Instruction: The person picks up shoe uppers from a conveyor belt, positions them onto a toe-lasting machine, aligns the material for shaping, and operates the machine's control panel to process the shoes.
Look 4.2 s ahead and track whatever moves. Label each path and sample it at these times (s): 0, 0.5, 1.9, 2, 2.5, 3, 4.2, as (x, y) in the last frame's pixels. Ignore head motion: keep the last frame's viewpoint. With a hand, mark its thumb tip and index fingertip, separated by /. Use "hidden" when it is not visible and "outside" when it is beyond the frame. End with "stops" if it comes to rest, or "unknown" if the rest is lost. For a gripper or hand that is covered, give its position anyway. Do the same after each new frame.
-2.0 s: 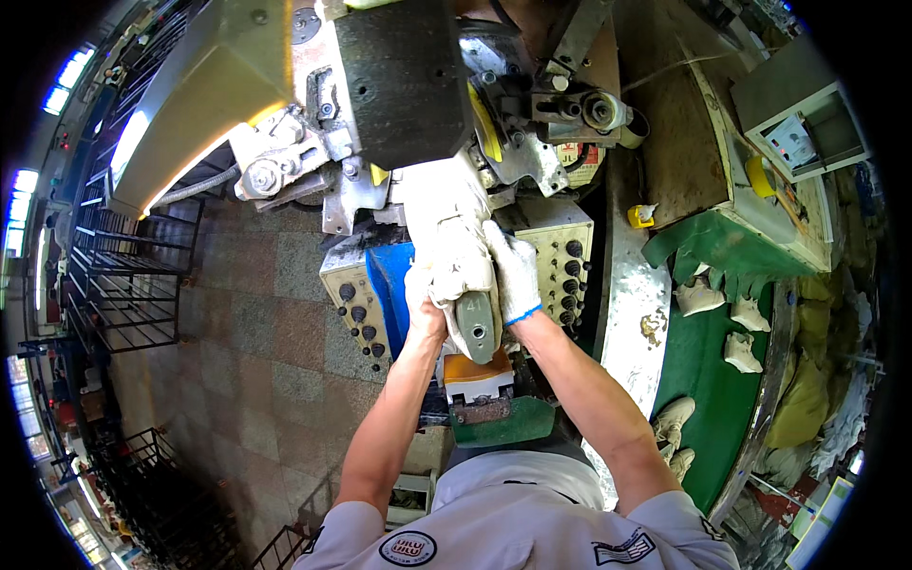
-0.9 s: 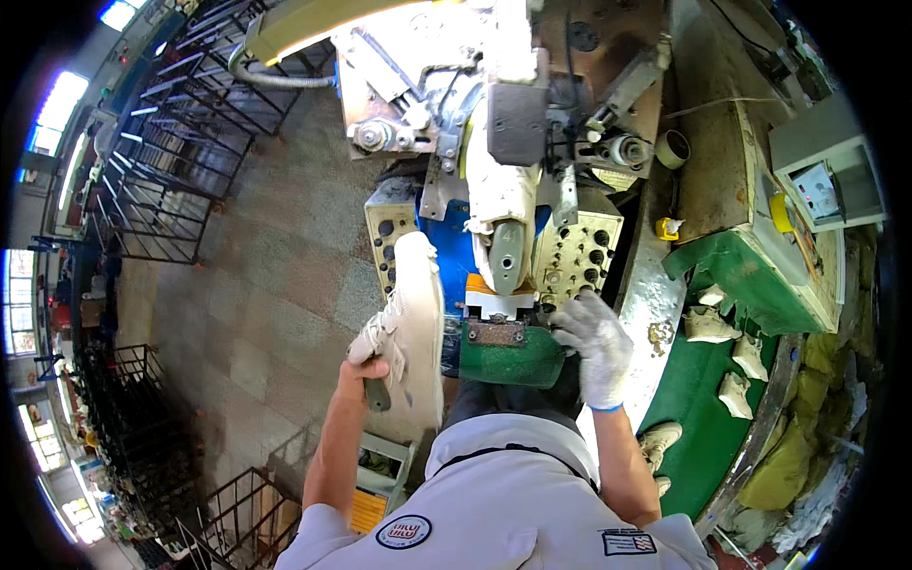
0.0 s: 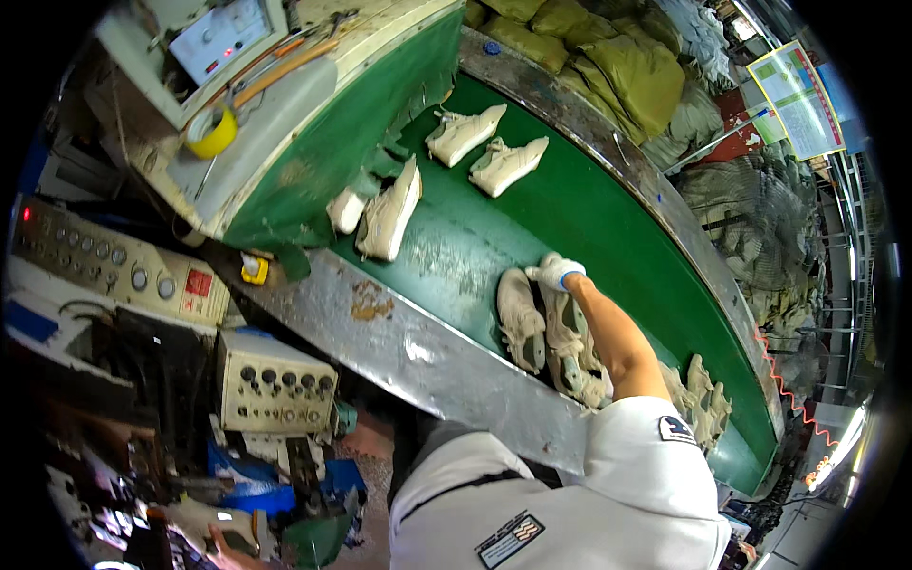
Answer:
beige shoe upper on last: (214, 530) (214, 530) (214, 530) (214, 530) (214, 530) (214, 530) outside
beige shoe upper on last: (506, 165) (503, 170) (191, 542) (190, 542) (190, 543) (191, 538) (191, 546)
left hand: (214, 529)/(204, 532) (211, 536)/(205, 537) (188, 525)/(182, 517) (189, 524)/(185, 513) (205, 516)/(202, 497) (211, 516)/(213, 491) outside/(316, 569)
right hand: (522, 263)/(544, 264) (501, 167)/(508, 170) (190, 500)/(186, 480) (188, 500)/(186, 483) (189, 491)/(194, 485) (194, 476)/(203, 473) (267, 560)/(252, 534)

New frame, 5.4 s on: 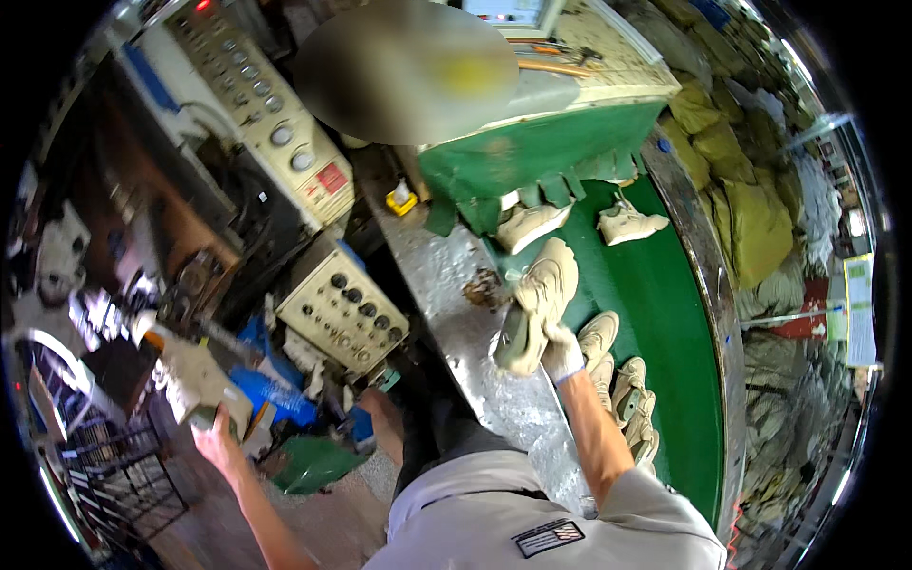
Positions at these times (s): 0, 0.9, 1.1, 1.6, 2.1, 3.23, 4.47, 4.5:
beige shoe upper on last: (197, 379) (211, 454) (211, 454) (211, 454) hidden (351, 416) (649, 358) (649, 358)
beige shoe upper on last: (536, 305) (223, 380) (211, 375) (203, 362) (199, 369) stops
beige shoe upper on last: (532, 224) (532, 224) (532, 224) (532, 224) (532, 224) (532, 224) (485, 334) (462, 349)
left hand: (219, 406)/(207, 400) (193, 360)/(194, 353) (181, 355)/(181, 347) (207, 369)/(218, 351) (280, 408)/(268, 396) (253, 454)/(261, 449) (224, 401)/(213, 394) (224, 398)/(209, 390)
right hand: (550, 317)/(535, 304) (228, 355)/(227, 339) (212, 347)/(213, 329) (215, 334)/(220, 330) (281, 329)/(278, 322) (362, 378)/(346, 371) (516, 335)/(487, 326) (500, 338)/(470, 333)

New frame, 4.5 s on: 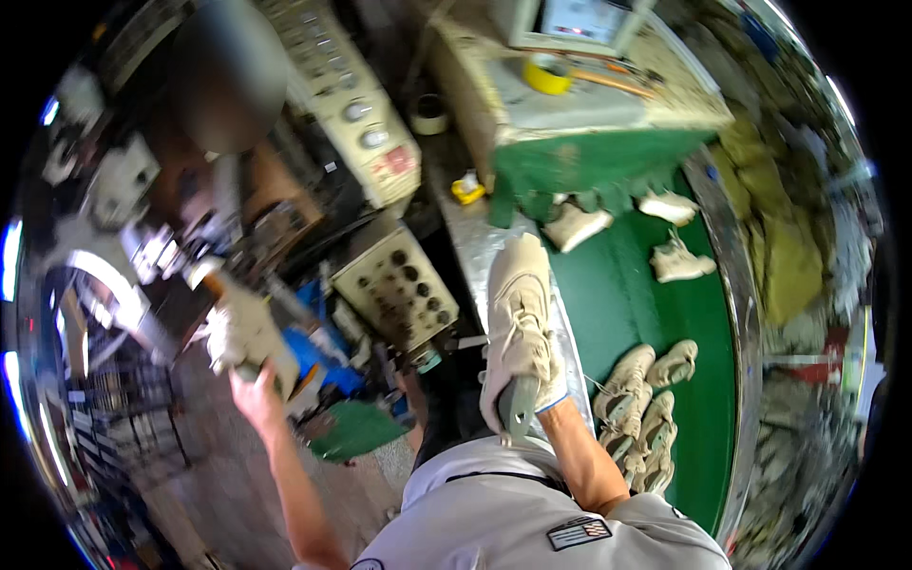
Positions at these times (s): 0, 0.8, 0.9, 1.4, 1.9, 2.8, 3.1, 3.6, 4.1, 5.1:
beige shoe upper on last: (245, 332) (308, 430) (308, 430) (308, 430) (305, 432) (300, 436) (315, 382) (613, 349) (616, 360) (616, 360)
beige shoe upper on last: (681, 262) (681, 262) (681, 262) (681, 262) (681, 262) (681, 262) (681, 262) (681, 262) (684, 283) (298, 356)
beige shoe upper on last: (519, 335) (256, 344) (247, 337) (243, 325) (240, 340) (240, 340) (240, 340) (255, 343) (266, 362) (294, 405)
left hand: (269, 361)/(253, 351) (234, 322)/(235, 313) (227, 317)/(228, 309) (259, 329)/(271, 312) (329, 382)/(312, 369) (312, 451)/(285, 440) (325, 456)/(270, 425) (250, 359)/(240, 355) (234, 355)/(228, 353) (261, 333)/(266, 327)
right hand: (550, 330)/(522, 323) (277, 318)/(279, 302) (268, 312)/(269, 296) (272, 295)/(274, 295) (353, 299)/(342, 289) (361, 378)/(373, 349) (313, 421)/(317, 377) (613, 307)/(627, 319) (676, 280)/(677, 285) (322, 342)/(320, 326)

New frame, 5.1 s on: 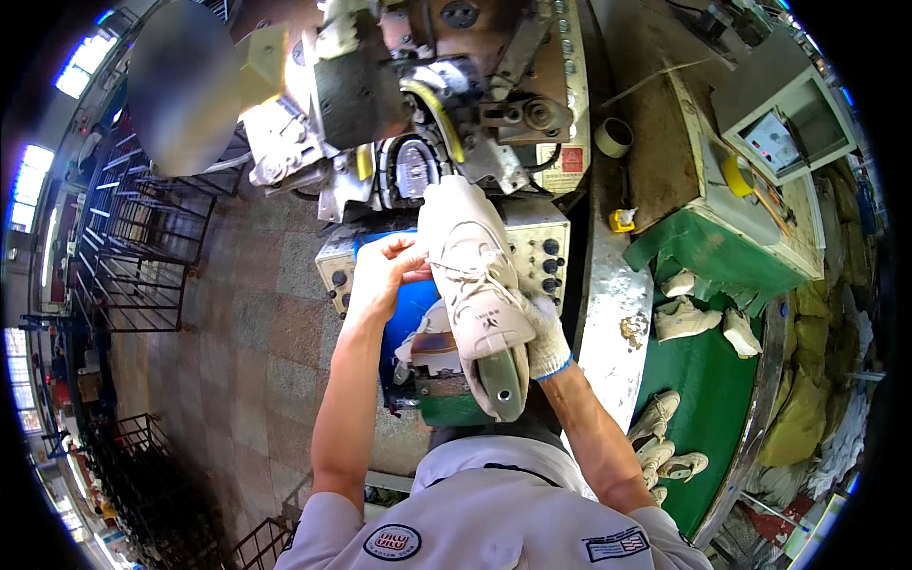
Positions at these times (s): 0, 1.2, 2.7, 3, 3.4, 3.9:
beige shoe upper on last: (477, 292) (414, 240) (414, 240) (395, 260) (406, 256) (400, 232)
beige shoe upper on last: (425, 339) hidden (655, 443) (645, 429) hidden hidden
beige shoe upper on last: (685, 321) (685, 321) (685, 321) (685, 321) (673, 351) (580, 332)
left hand: (426, 246)/(430, 242) (414, 286)/(410, 273) (376, 263)/(355, 250) (373, 264)/(353, 246) (402, 274)/(382, 253) (413, 287)/(392, 267)
right hand: (510, 291)/(494, 272) (497, 247)/(490, 232) (692, 409)/(678, 416) (677, 381)/(685, 396) (668, 359)/(660, 352) (605, 325)/(572, 315)

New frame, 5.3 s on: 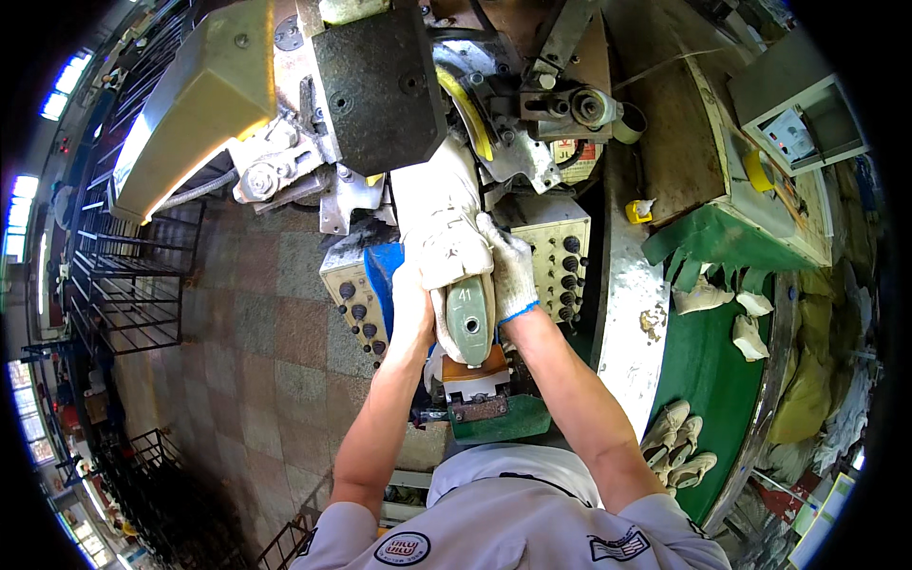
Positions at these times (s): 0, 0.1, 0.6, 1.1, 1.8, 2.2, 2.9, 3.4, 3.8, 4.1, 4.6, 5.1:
beige shoe upper on last: (433, 373) (432, 373) (429, 371) (427, 369) (685, 415) (697, 443) (684, 387) stops
beige shoe upper on last: (449, 249) (451, 244) (457, 270) (457, 270) (457, 270) (457, 270) (474, 263) (470, 390) (470, 390) (470, 390) (448, 365) (439, 356)
beige shoe upper on last: (701, 296) (701, 296) (701, 296) (701, 296) (701, 296) (701, 296) (698, 355) (550, 339) (455, 264) (438, 249) (442, 248) (449, 272)
left hand: (418, 243)/(444, 237) (419, 243)/(444, 234) (437, 309)/(429, 290) (426, 393)/(413, 370) (387, 336)/(372, 317) (414, 279)/(391, 265) (431, 306)/(410, 289) (436, 297)/(428, 270) (400, 230)/(388, 214) (409, 246)/(413, 231) (406, 249)/(441, 248) (457, 376)/(432, 346)
right hand: (480, 219)/(466, 223) (480, 220)/(465, 229) (572, 247)/(536, 245) (619, 326)/(603, 315) (696, 383)/(681, 368) (699, 413)/(711, 416) (699, 365)/(680, 348) (581, 314)/(549, 299) (490, 238)/(478, 218) (471, 222)/(459, 214) (481, 224)/(470, 224) (621, 329)/(609, 319)

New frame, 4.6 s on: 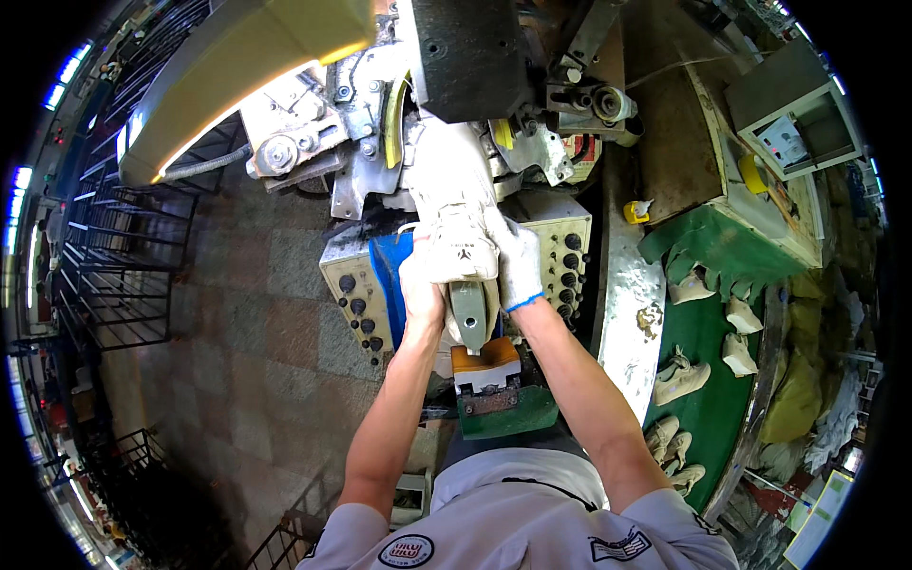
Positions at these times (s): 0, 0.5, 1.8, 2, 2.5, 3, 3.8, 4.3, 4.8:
beige shoe upper on last: (461, 355) (444, 351) (675, 441) (675, 441) hidden hidden hidden hidden hidden
beige shoe upper on last: (459, 235) (466, 260) (466, 260) (466, 260) (466, 260) (425, 292) (438, 410) stops
beige shoe upper on last: (738, 355) (738, 355) (738, 355) (738, 372) (745, 371) (649, 341) (514, 304) (474, 246) (463, 235)
left hand: (418, 239)/(451, 240) (457, 373)/(432, 344) (394, 259)/(370, 247) (394, 241)/(371, 232) (368, 271)/(352, 262) (403, 343)/(389, 303) (452, 307)/(448, 308) (427, 218)/(408, 199) (424, 228)/(452, 234)
right hand: (493, 216)/(481, 217) (626, 323)/(612, 314) (711, 391)/(708, 406) (722, 358)/(715, 373) (731, 386)/(726, 367) (655, 333)/(638, 314) (543, 282)/(521, 260) (501, 217)/(487, 200) (491, 212)/(476, 208)

